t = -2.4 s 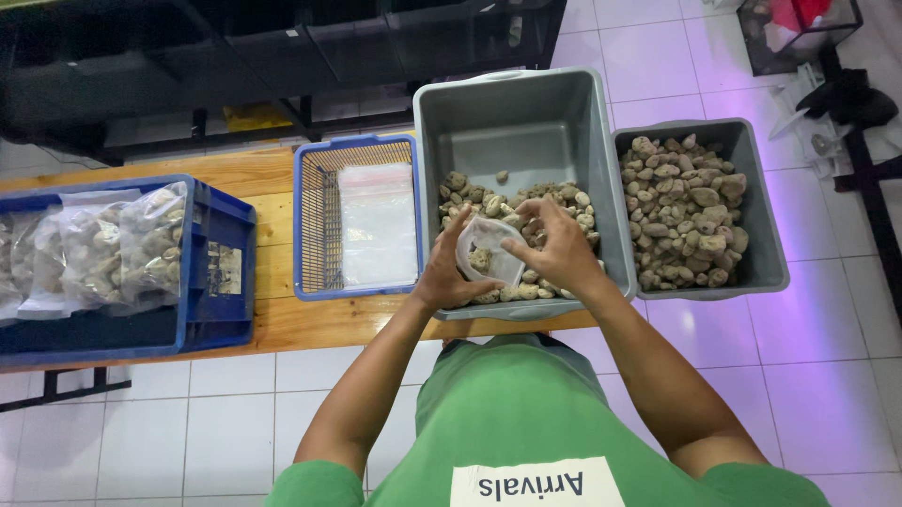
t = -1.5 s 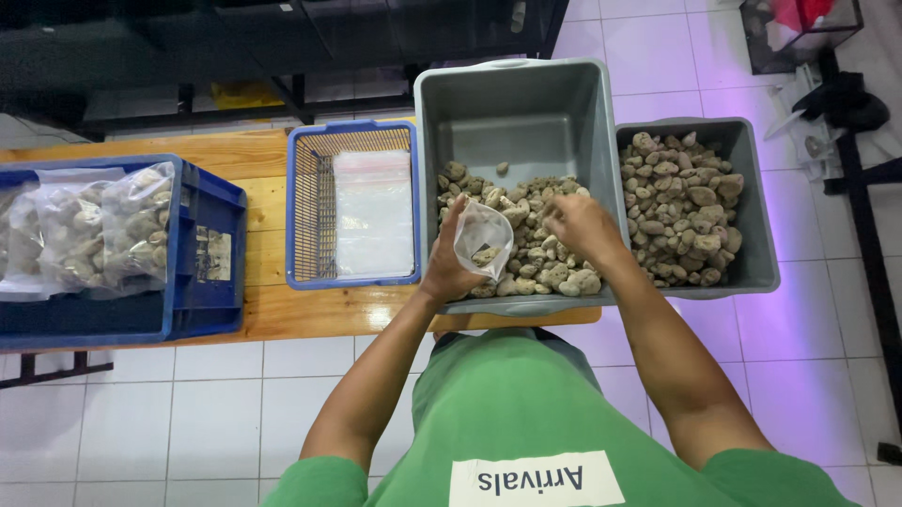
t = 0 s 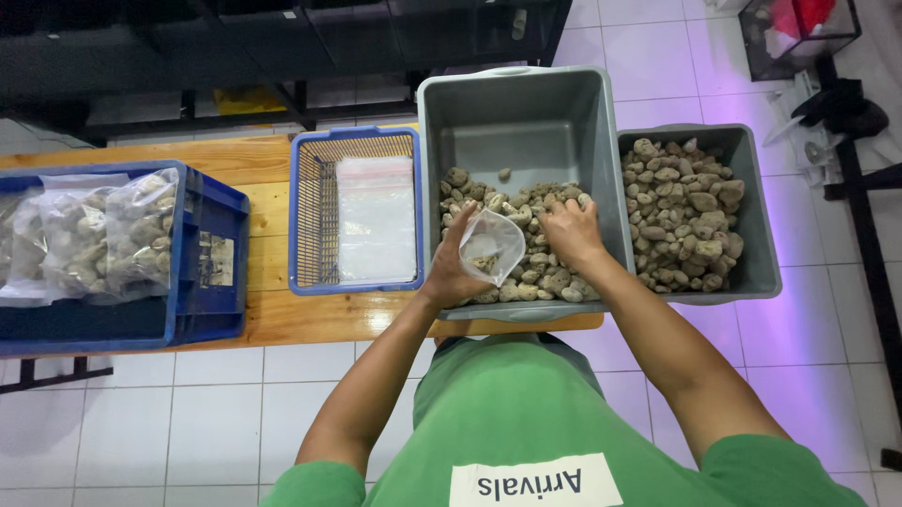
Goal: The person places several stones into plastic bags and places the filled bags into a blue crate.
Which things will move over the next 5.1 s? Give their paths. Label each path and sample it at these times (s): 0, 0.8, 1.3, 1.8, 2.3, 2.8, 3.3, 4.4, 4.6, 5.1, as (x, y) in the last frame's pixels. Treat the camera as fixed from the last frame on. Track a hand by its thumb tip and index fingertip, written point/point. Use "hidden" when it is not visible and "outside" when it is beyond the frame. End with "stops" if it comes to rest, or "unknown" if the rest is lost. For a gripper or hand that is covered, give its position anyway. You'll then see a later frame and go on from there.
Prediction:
right hand: (550, 232)/(549, 233) (545, 230)/(548, 220) (565, 255)/(564, 256) (517, 246)/(521, 226) (556, 272)/(560, 260) (517, 248)/(511, 228) (546, 266)/(547, 255) (565, 301)/(548, 277) (556, 288)/(552, 269) (544, 281)/(545, 259)

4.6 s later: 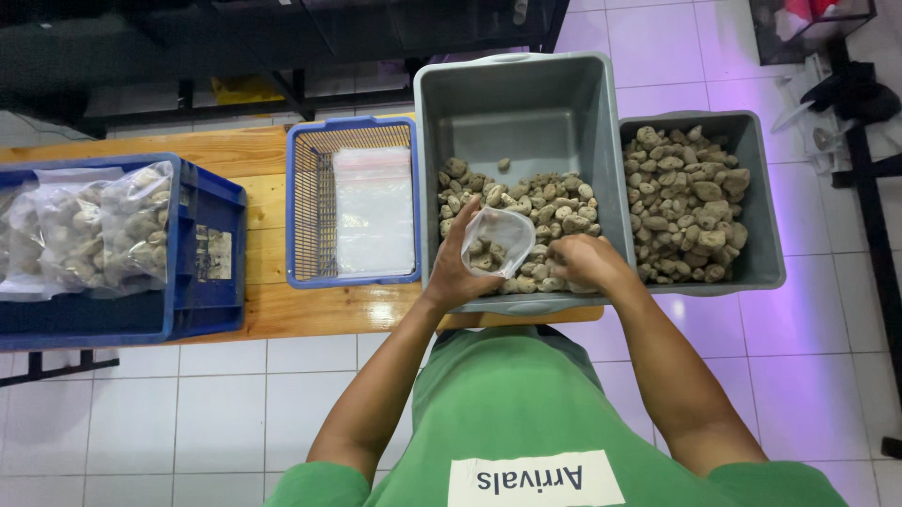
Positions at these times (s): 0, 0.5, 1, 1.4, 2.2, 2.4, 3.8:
right hand: (557, 280)/(553, 260) (545, 272)/(547, 249) (520, 250)/(521, 217) (540, 263)/(544, 254) (518, 244)/(524, 213) (538, 231)/(540, 222) (550, 283)/(549, 264)

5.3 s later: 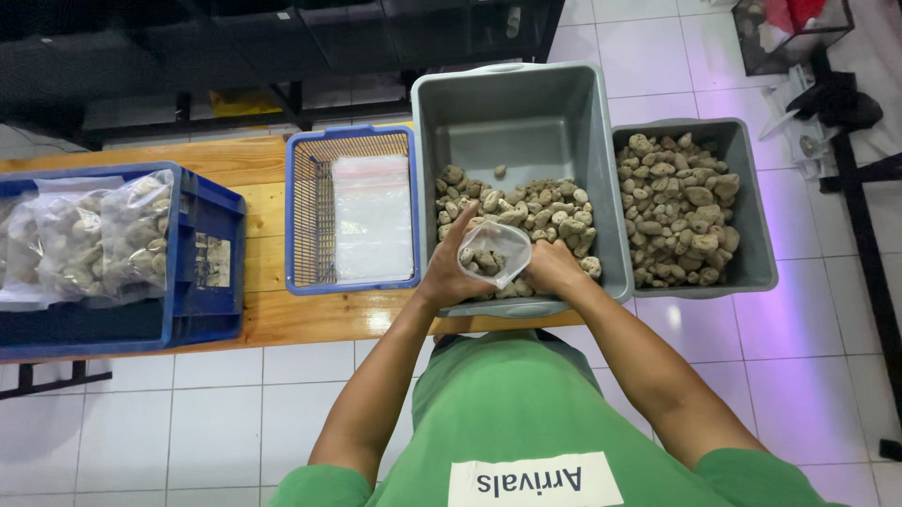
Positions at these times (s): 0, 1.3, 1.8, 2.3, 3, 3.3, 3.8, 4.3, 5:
right hand: (527, 285)/(528, 276) (531, 227)/(536, 223) (529, 199)/(530, 193) (542, 231)/(542, 223) (522, 194)/(525, 192) (512, 236)/(508, 211) (503, 237)/(506, 202) (522, 230)/(523, 218) (517, 241)/(527, 237)

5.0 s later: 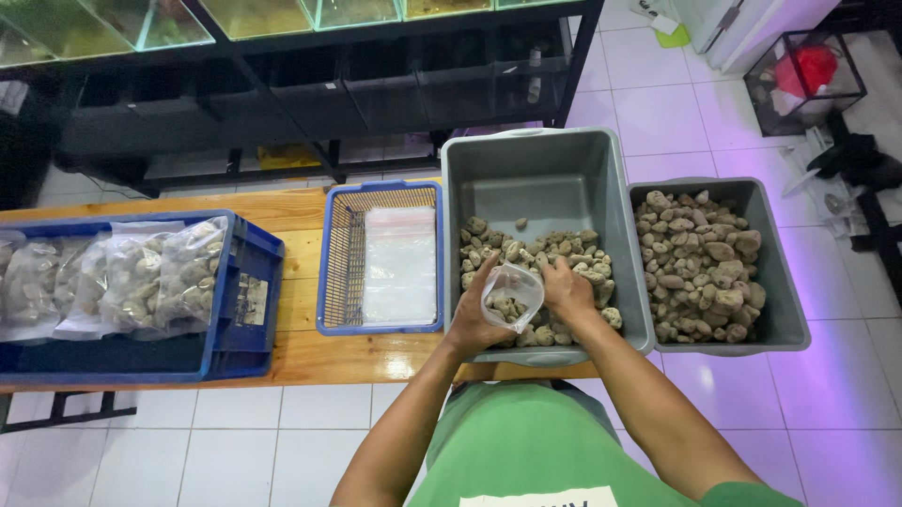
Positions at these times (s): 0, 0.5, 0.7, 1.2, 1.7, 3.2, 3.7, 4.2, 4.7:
right hand: (538, 291)/(548, 287) (528, 291)/(525, 275) (543, 259)/(547, 258) (522, 294)/(523, 286) (525, 272)/(529, 267) (539, 280)/(542, 276) (524, 287)/(525, 269) (540, 305)/(545, 294) (520, 305)/(513, 276)

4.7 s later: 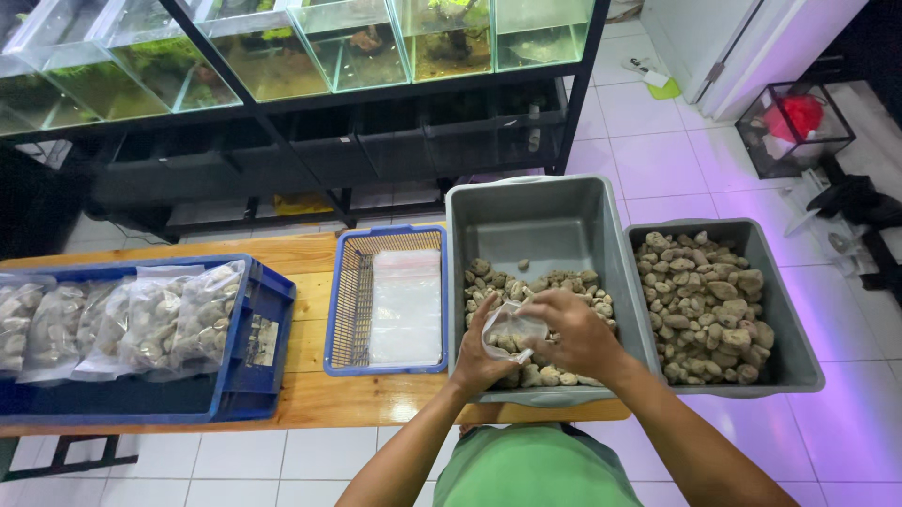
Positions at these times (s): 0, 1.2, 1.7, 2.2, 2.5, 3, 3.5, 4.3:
right hand: (525, 346)/(517, 317) (539, 332)/(546, 330) (549, 295)/(548, 295) (542, 343)/(554, 343) (543, 353)/(553, 338) (538, 352)/(543, 344) (529, 346)/(543, 335) (539, 342)/(539, 324)

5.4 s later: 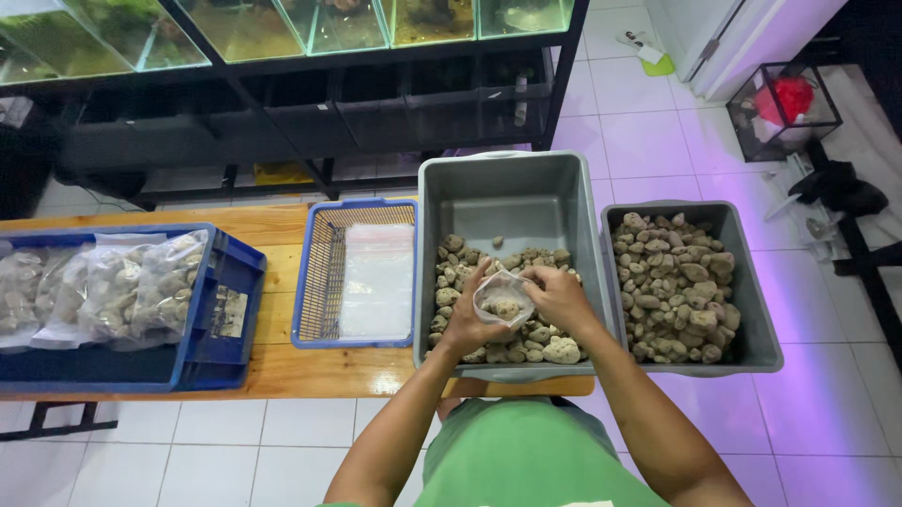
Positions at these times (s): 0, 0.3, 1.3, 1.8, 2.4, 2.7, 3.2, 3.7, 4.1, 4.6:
right hand: (527, 292)/(520, 287) (525, 290)/(523, 287) (546, 289)/(548, 285) (505, 310)/(507, 310) (547, 296)/(548, 293) (545, 296)/(551, 285) (534, 273)/(540, 267) (546, 289)/(547, 288) (538, 289)/(551, 280) (524, 302)/(529, 279)

